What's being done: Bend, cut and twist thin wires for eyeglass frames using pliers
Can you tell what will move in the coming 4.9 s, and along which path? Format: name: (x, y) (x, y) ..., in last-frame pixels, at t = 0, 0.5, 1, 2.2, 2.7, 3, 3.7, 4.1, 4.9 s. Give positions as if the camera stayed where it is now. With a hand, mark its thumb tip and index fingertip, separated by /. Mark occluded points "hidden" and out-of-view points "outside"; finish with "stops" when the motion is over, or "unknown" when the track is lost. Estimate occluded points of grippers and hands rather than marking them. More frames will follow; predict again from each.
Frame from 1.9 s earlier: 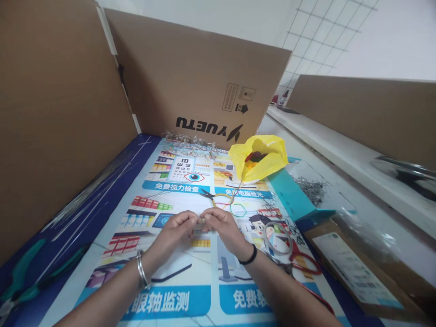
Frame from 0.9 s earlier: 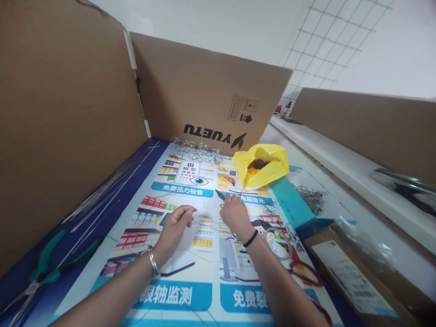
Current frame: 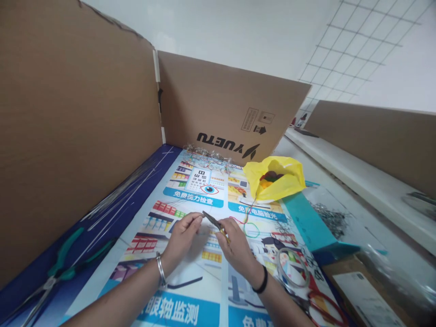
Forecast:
yellow-handled needle-nose pliers: (221, 228) (222, 229) (224, 230) (223, 230) (224, 230) (223, 229) (224, 231) (220, 235) (220, 239)
right hand: (219, 233)/(215, 225) (219, 232)/(216, 229) (221, 232)/(217, 226) (220, 233)/(216, 229) (221, 233)/(216, 229) (221, 233)/(216, 230) (223, 233)/(217, 232) (221, 230)/(212, 240) (221, 230)/(212, 247)

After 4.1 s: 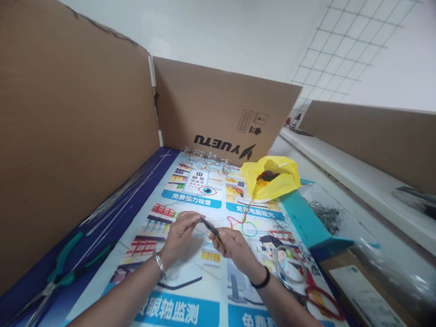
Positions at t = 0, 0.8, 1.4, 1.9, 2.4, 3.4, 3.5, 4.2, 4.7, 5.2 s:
yellow-handled needle-nose pliers: (217, 234) (218, 239) (223, 224) (229, 219) stops
thin metal wire piece: (202, 218) (204, 220) (198, 208) (206, 217) (209, 223) (212, 227) (213, 228) (214, 226) (205, 220) (205, 220)
left hand: (198, 220)/(204, 219) (197, 222)/(205, 219) (192, 212)/(193, 207) (199, 218)/(204, 218) (203, 222)/(206, 222) (205, 229)/(209, 231) (206, 229)/(209, 232) (208, 231)/(215, 226) (199, 226)/(204, 221) (199, 224)/(202, 220)
right hand: (219, 230)/(211, 240) (219, 229)/(211, 247) (221, 227)/(217, 222) (225, 225)/(226, 215) (227, 223)/(220, 222) (221, 228)/(217, 230) (221, 228)/(217, 230) (219, 226)/(217, 232) (226, 226)/(225, 220) (231, 229)/(229, 223)

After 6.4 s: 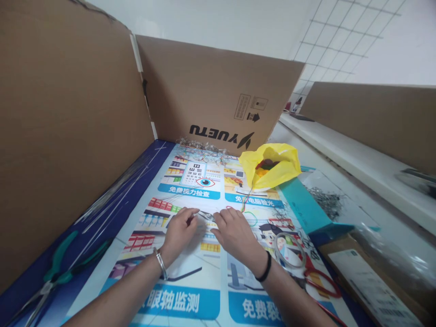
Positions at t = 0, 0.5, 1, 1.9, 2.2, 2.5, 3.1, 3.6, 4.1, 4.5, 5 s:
yellow-handled needle-nose pliers: (215, 219) (216, 219) (216, 219) (216, 220) (216, 220) (216, 221) (217, 221) (219, 220) (224, 215) (220, 220) (218, 228)
thin metal wire piece: (200, 212) (199, 213) (200, 212) (200, 214) (200, 214) (200, 214) (201, 214) (200, 214) (200, 210) (201, 213) (202, 224)
left hand: (193, 218)/(199, 211) (194, 219)/(201, 214) (194, 220)/(200, 215) (194, 219)/(200, 217) (194, 219)/(200, 216) (195, 219)/(200, 218) (195, 219)/(200, 216) (195, 215)/(200, 217) (197, 212)/(198, 213) (200, 215)/(199, 219) (201, 228)/(201, 228)
right hand: (212, 231)/(214, 218) (212, 230)/(216, 220) (213, 230)/(216, 220) (213, 231)/(216, 221) (212, 231)/(217, 222) (213, 229)/(217, 223) (215, 227)/(217, 224) (217, 225)/(219, 224) (220, 220)/(218, 214) (216, 228)/(214, 217) (215, 236)/(210, 225)

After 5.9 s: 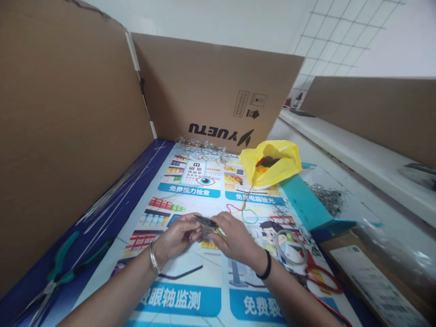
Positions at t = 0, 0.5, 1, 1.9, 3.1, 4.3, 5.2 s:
yellow-handled needle-nose pliers: (216, 227) (220, 220) (219, 221) (216, 218) (216, 219) (223, 214) (220, 221)
thin metal wire piece: (200, 222) (200, 210) (200, 210) (201, 211) (202, 215) (199, 209) (201, 211)
left hand: (202, 225)/(201, 225) (198, 211)/(198, 216) (199, 212)/(198, 219) (195, 216)/(199, 216) (192, 222)/(198, 224) (195, 210)/(195, 212) (200, 212)/(201, 218)
right hand: (210, 234)/(209, 226) (215, 225)/(214, 217) (214, 225)/(212, 219) (214, 223)/(214, 214) (219, 224)/(215, 218) (218, 217)/(217, 212) (215, 223)/(212, 217)

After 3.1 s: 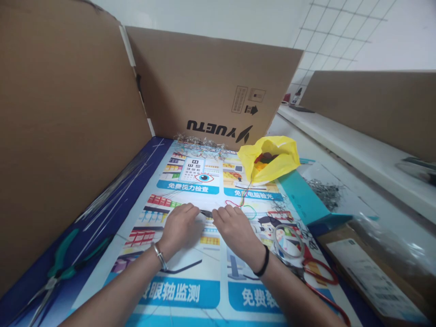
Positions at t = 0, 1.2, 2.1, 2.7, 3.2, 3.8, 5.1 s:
yellow-handled needle-nose pliers: (215, 215) (222, 210) (219, 216) (217, 218) (217, 218) (225, 209) hidden
thin metal wire piece: (201, 212) (197, 205) (200, 207) (198, 209) (199, 211) (201, 206) (195, 196)
left hand: (191, 218)/(197, 220) (193, 206)/(194, 208) (199, 208)/(199, 214) (200, 214)/(195, 219) (199, 214)/(197, 219) (197, 207)/(199, 210) (189, 196)/(193, 199)
right hand: (218, 219)/(214, 214) (216, 213)/(215, 208) (214, 219)/(211, 213) (213, 221)/(210, 214) (213, 220)/(211, 225) (220, 218)/(222, 202) (199, 200)/(195, 203)

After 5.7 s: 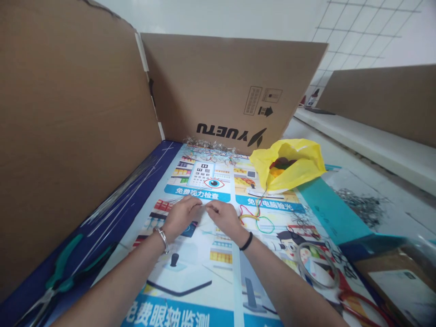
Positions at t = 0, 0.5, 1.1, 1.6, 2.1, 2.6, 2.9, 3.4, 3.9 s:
right hand: (209, 208)/(205, 210) (210, 206)/(206, 209) (215, 199)/(213, 202) (211, 204)/(208, 202) (214, 202)/(210, 207) (212, 205)/(207, 202) (211, 205)/(204, 202) (215, 199)/(212, 197) (213, 200)/(211, 202)

